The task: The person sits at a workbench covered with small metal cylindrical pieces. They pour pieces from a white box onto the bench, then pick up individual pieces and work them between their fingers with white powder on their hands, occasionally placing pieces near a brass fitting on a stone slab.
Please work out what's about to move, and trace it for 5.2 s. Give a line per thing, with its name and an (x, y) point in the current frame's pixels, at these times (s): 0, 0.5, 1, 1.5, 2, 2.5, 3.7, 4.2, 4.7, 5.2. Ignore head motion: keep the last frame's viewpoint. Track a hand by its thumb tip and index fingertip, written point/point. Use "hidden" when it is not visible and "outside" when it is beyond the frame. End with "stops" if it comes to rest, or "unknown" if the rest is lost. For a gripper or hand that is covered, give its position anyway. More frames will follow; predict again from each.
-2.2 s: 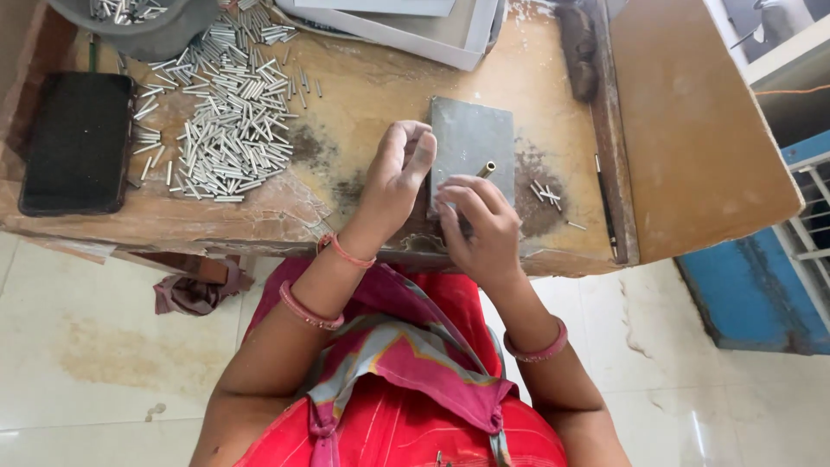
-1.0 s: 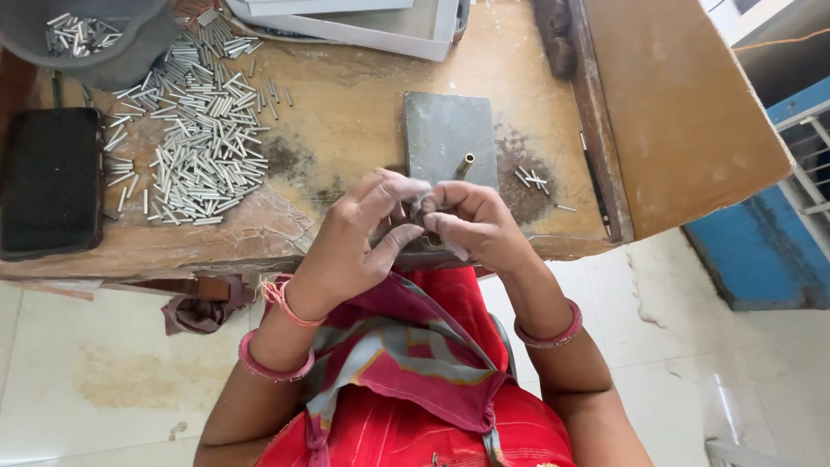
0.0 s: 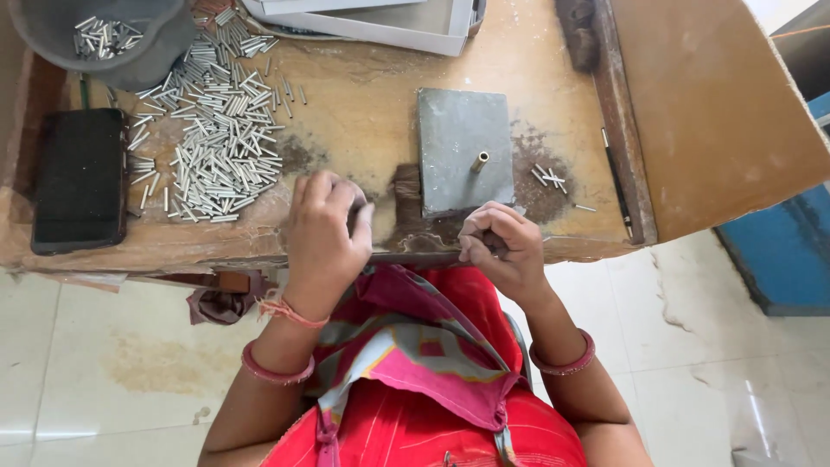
small metal tube: hidden hidden hidden hidden hidden (460, 245) (470, 262) (478, 268) (474, 263) (540, 189)
left hand: (367, 211)/(360, 202) (372, 288)/(386, 280) (267, 154)/(278, 142) (424, 215)/(427, 210) (453, 246)/(461, 234) (452, 253)/(450, 251) (466, 269)/(457, 264) (473, 273)/(462, 268) (468, 266)/(456, 267) (466, 241)/(416, 151)
right hand: (467, 240)/(467, 238) (466, 233)/(468, 230) (467, 237)/(470, 233) (465, 229)/(468, 227) (477, 236)/(471, 238) (483, 261)/(478, 255) (488, 273)/(483, 256) (488, 271)/(495, 261) (480, 275)/(482, 262) (554, 190)/(569, 178)

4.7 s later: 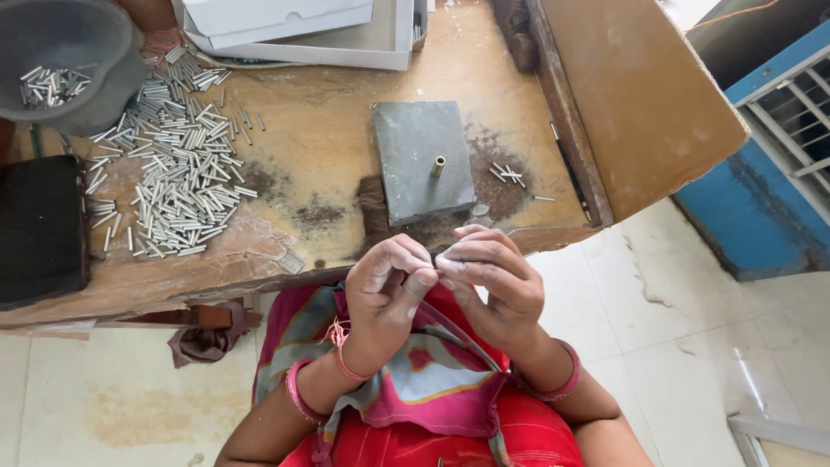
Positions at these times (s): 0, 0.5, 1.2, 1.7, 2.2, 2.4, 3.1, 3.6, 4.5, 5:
small metal tube: (436, 269) (493, 189) hidden hidden hidden hidden hidden hidden hidden hidden
left hand: (432, 271)/(420, 274) (430, 247)/(371, 163) (331, 172)/(349, 167) (369, 213)/(367, 206) (398, 241)/(399, 233) (400, 239)/(393, 241) (333, 208)/(332, 197) (373, 219)/(372, 208) (418, 223)/(419, 231) (444, 184)/(436, 173)
right hand: (443, 279)/(442, 267) (507, 189)/(520, 176) (379, 217)/(374, 203) (384, 210)/(382, 200) (413, 238)/(406, 234) (407, 257)/(408, 233) (383, 222)/(378, 210) (382, 219)/(383, 206) (433, 239)/(433, 225) (456, 162)/(455, 158)

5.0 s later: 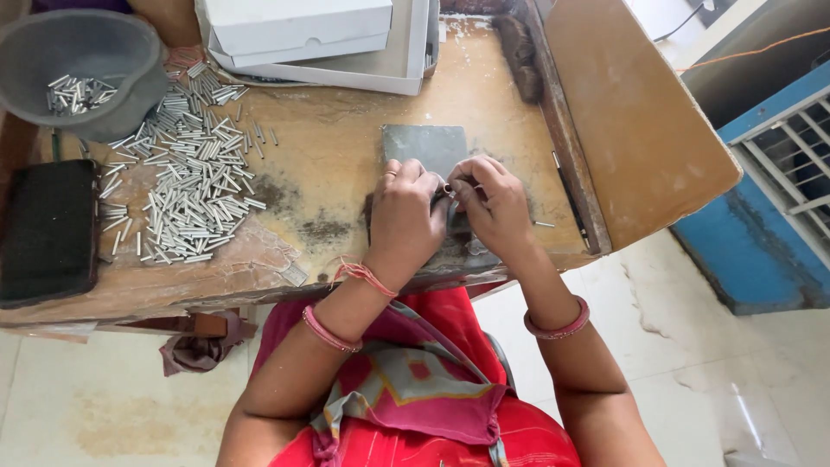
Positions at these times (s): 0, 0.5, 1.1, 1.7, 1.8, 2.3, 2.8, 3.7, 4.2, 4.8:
left hand: (447, 201)/(440, 191) (443, 206)/(439, 191) (444, 218)/(439, 205) (448, 247)/(442, 248) (443, 256)/(437, 258) (423, 282)/(419, 281) (257, 216)/(258, 202) (430, 271)/(436, 260) (431, 278)/(424, 272) (436, 277)/(425, 275)
right hand: (459, 180)/(458, 176) (451, 204)/(445, 171) (454, 198)/(455, 187) (471, 240)/(468, 237) (476, 247)/(473, 245) (438, 283)/(433, 271) (450, 258)/(443, 253) (454, 265)/(445, 261) (462, 279)/(460, 275) (455, 278)/(450, 265)

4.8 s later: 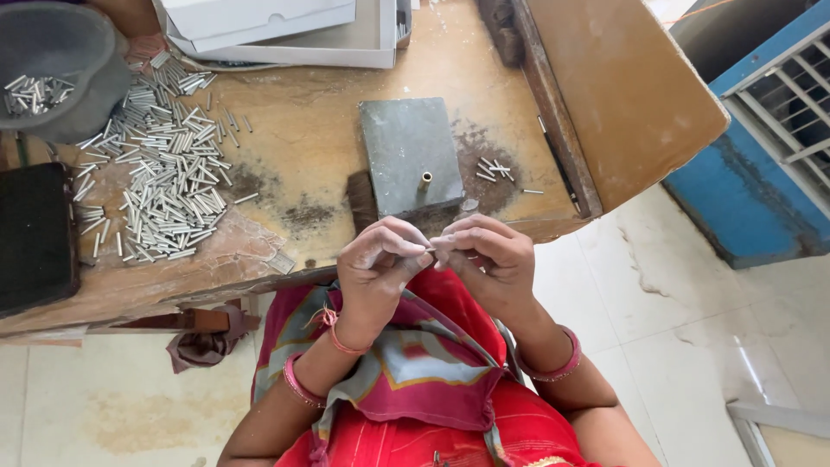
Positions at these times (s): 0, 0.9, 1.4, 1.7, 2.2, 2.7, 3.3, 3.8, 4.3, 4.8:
small metal tube: (431, 249) (436, 257) (439, 268) (435, 264) (436, 261) (447, 206) (489, 131) stops
left hand: (425, 255)/(412, 255) (432, 263)/(421, 260) (434, 267)/(425, 270) (432, 268)/(421, 265) (430, 261)/(419, 267) (394, 221)/(392, 217) (352, 169)/(359, 155) (364, 233)/(361, 213) (380, 240)/(375, 208) (389, 249)/(386, 251)
right hand: (444, 255)/(438, 243) (446, 259)/(450, 250) (447, 269)/(450, 263) (447, 266)/(448, 260) (445, 264)/(447, 258) (464, 220)/(463, 213) (377, 231)/(370, 219) (378, 229)/(377, 221) (412, 232)/(410, 225) (399, 262)/(397, 241)

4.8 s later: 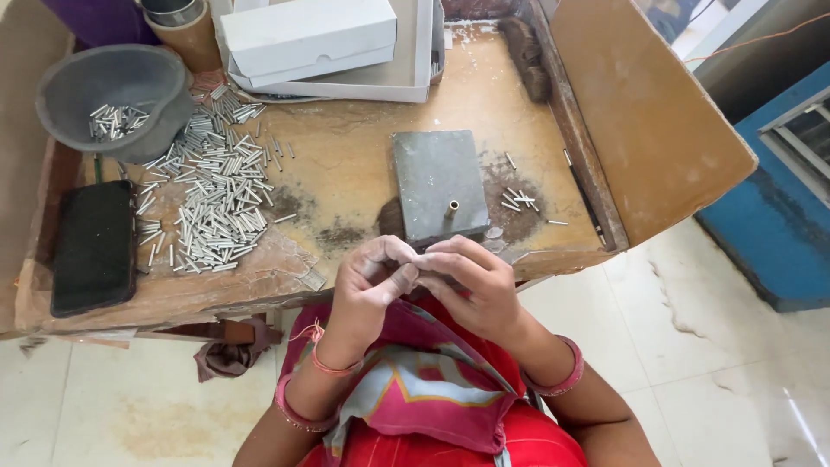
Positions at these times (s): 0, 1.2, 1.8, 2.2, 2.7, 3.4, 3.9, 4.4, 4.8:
small metal tube: (284, 218) hidden (450, 264) (456, 274) (456, 270) (453, 275) (453, 279) (454, 277) (460, 283)
left hand: (415, 266)/(412, 267) (441, 260)/(443, 249) (438, 282)/(449, 275) (445, 282)/(434, 278) (445, 280)/(432, 276) (443, 274)/(436, 280) (446, 282)/(436, 281) (447, 282)/(439, 284) (450, 284)/(443, 291)
right hand: (424, 278)/(424, 258) (463, 251)/(455, 255) (470, 280)/(462, 271) (474, 279)/(468, 275) (466, 281)/(457, 270) (470, 282)/(461, 269) (467, 281)/(464, 270) (463, 283)/(464, 276) (469, 287)/(470, 280)

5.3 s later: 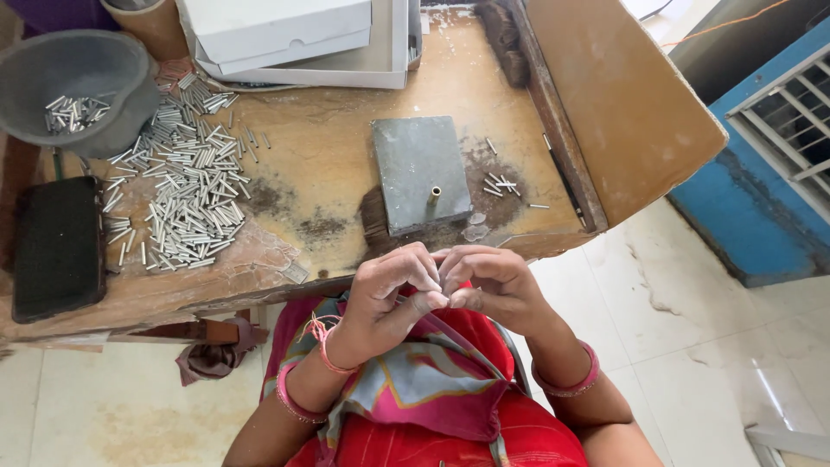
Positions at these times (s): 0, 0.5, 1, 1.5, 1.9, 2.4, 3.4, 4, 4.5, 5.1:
small metal tube: (458, 212) (468, 157) stops
left hand: (443, 294)/(428, 293) (390, 244)/(379, 193) (348, 202)/(360, 185) (373, 235)/(371, 223) (389, 249)/(385, 216) (394, 254)/(390, 257) (301, 212)/(297, 209) (422, 252)/(426, 241) (420, 270)/(428, 263) (427, 268)/(417, 263)
right hand: (453, 303)/(453, 294) (505, 182)/(509, 170) (381, 242)/(377, 230) (385, 235)/(383, 225) (413, 244)/(409, 238) (402, 265)/(402, 245) (418, 257)/(423, 247) (447, 241)/(439, 246) (451, 273)/(442, 264) (456, 269)/(450, 263)

